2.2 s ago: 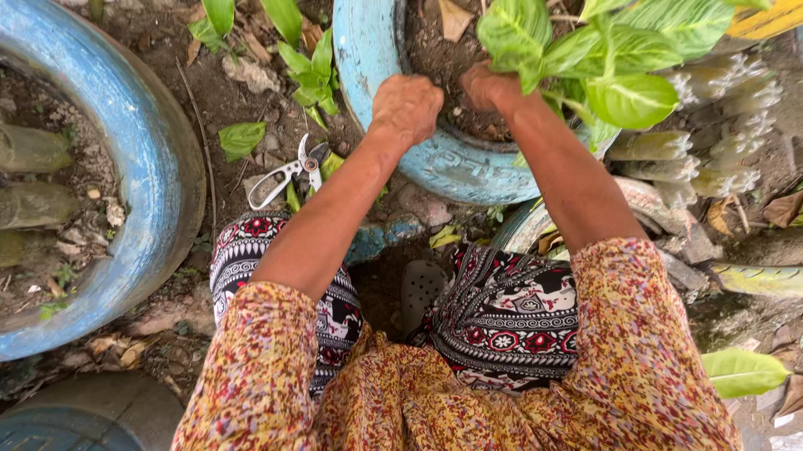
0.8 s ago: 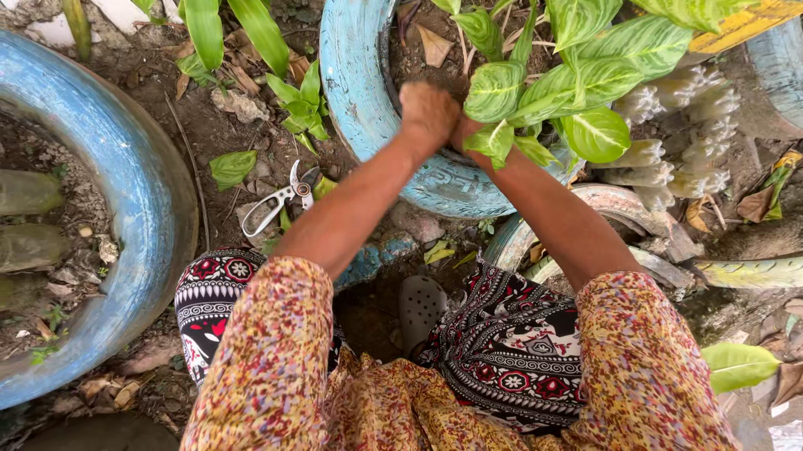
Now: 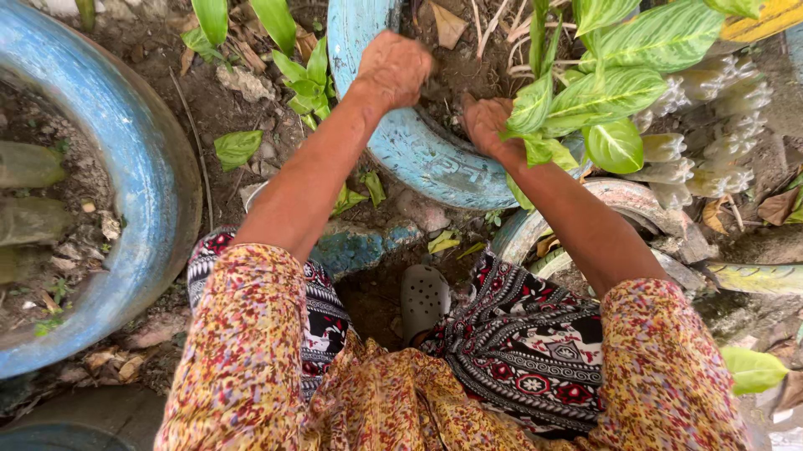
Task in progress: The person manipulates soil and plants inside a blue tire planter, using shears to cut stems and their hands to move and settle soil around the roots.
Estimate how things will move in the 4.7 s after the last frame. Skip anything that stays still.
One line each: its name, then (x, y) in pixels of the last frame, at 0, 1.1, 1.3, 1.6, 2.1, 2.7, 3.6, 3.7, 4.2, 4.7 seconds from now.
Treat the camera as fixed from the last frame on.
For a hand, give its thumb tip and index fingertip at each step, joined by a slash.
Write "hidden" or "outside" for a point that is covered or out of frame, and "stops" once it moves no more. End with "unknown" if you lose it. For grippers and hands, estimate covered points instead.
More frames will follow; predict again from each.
leafy stem cutting with a bare root end: (571, 144) (556, 144) (561, 143) (566, 133) (562, 109) (551, 107) (535, 118) (535, 117) (544, 120) (546, 117)
left hand: (412, 83)/(415, 83) (445, 110)/(439, 114) (432, 105)/(428, 110) (389, 107)/(402, 103) (422, 131)/(415, 135) (428, 138)/(426, 138) (450, 147)/(447, 146) (455, 149)/(451, 147) (477, 145)/(459, 130) (470, 147)/(459, 139)
right hand: (466, 113)/(471, 110) (457, 120)/(459, 115) (462, 116)/(464, 113) (460, 115)/(469, 103) (451, 98)/(464, 98) (444, 96)/(455, 97) stops

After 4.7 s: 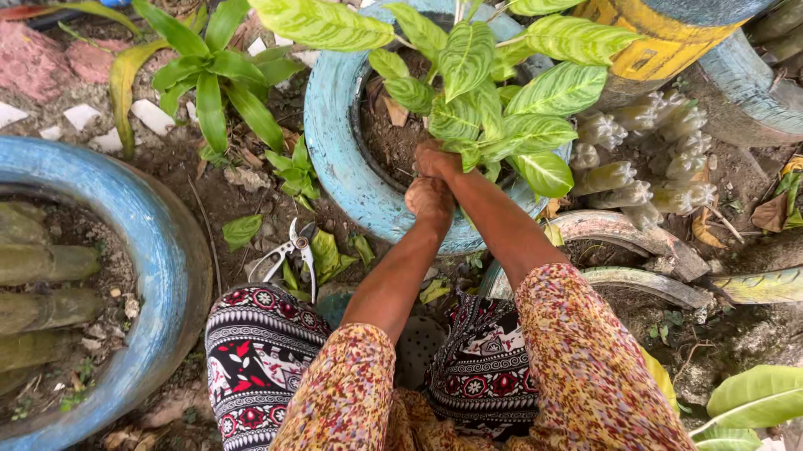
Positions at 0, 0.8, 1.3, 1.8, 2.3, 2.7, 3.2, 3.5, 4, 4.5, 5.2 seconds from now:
small metal knife: hidden hidden hidden hidden hidden hidden hidden hidden hidden (376, 201) (396, 220)
leafy stem cutting with a bare root end: (508, 158) (526, 162) (516, 154) (521, 183) (520, 200) (510, 194) (505, 208) (517, 201) (595, 263) (572, 239) (603, 254)
left hand: (441, 196)/(431, 191) (424, 193)/(422, 188) (409, 191)/(411, 191) (378, 153)/(375, 157) (417, 156)/(411, 154) (427, 157)/(430, 145) (412, 192)/(420, 180) (418, 189)/(427, 173) (387, 175)/(387, 175) (356, 220)/(355, 208) (371, 241)/(372, 218)
right hand: (415, 162)/(424, 161) (422, 163)/(433, 161) (417, 159)/(425, 156) (422, 185)/(427, 177) (428, 172)/(427, 169) (423, 166)/(419, 160) (414, 200)/(422, 194) (419, 196)/(423, 187) (509, 238)/(513, 229) (481, 234)/(485, 218) (502, 262)/(517, 261)

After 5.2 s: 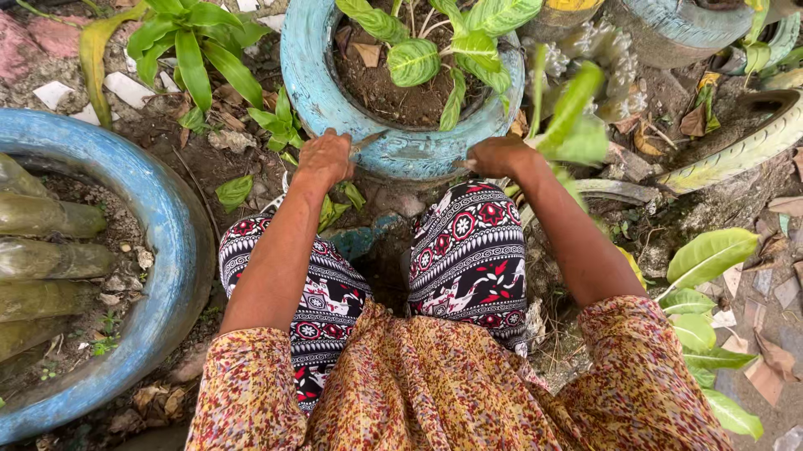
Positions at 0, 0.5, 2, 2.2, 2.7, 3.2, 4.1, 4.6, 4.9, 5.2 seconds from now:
leafy stem cutting with a bare root end: (552, 140) (545, 142) (504, 124) (511, 107) (551, 76) (515, 93) (494, 125) stops
variegated broad-leaf plant: (444, 53) (444, 53) (444, 53) (444, 53) (444, 53) (444, 53) (439, 19) (449, 39) (442, 54) (433, 49)
left hand: (347, 162)/(345, 142) (358, 156)/(361, 132) (360, 152)/(355, 141) (355, 148)/(351, 133) (353, 154)/(348, 142) (355, 156)/(346, 144) (349, 153)/(358, 156) (352, 148)/(361, 148) (351, 153)/(359, 154) (335, 143)/(344, 140)
right hand: (469, 166)/(481, 166) (471, 156)/(462, 148) (430, 147)/(432, 139) (443, 140)/(443, 140) (493, 125)/(502, 131) (437, 104)/(435, 101) (411, 72)/(409, 70) (400, 73)/(408, 61) (396, 81)/(400, 74) (393, 81)/(398, 73)

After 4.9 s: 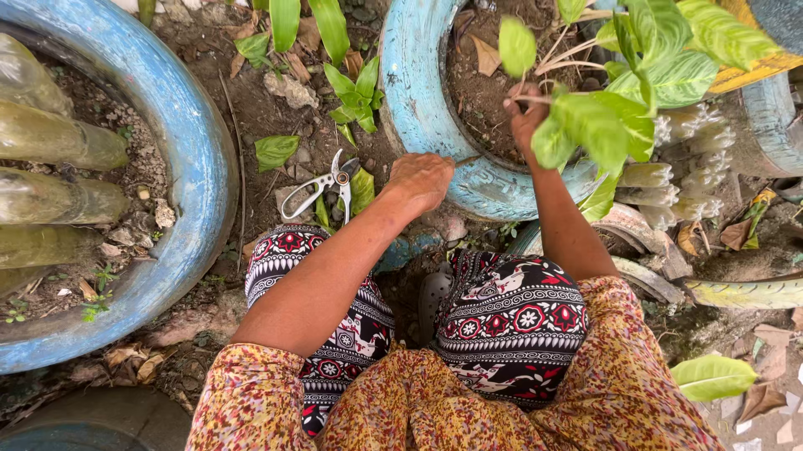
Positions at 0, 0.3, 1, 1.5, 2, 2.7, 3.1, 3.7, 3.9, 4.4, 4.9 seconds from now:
small metal knife: (464, 160) hidden hidden hidden hidden hidden hidden (483, 92) (458, 91) hidden hidden
variegated broad-leaf plant: (580, 110) (573, 101) (559, 122) (552, 136) (547, 122) (533, 104) (529, 104) (540, 106) (542, 102) (552, 92) (553, 92)
left hand: (433, 173)/(439, 175) (423, 159)/(432, 155) (473, 87)/(473, 92) (456, 108)/(459, 101) (464, 123)/(473, 105) (466, 120)/(469, 108) (471, 108)/(482, 93) (470, 104)/(492, 86) (435, 102)/(446, 93) (422, 113)/(434, 113) (444, 124)/(459, 128)
right hand: (504, 102)/(513, 96) (501, 101)/(512, 95) (497, 103)/(504, 96) (496, 111)/(507, 101) (499, 113)/(508, 102) (513, 116)/(505, 99) (470, 120)/(483, 106) (478, 118)/(491, 105) (481, 131)/(495, 112) (513, 123)/(527, 102) (490, 145)/(520, 130)

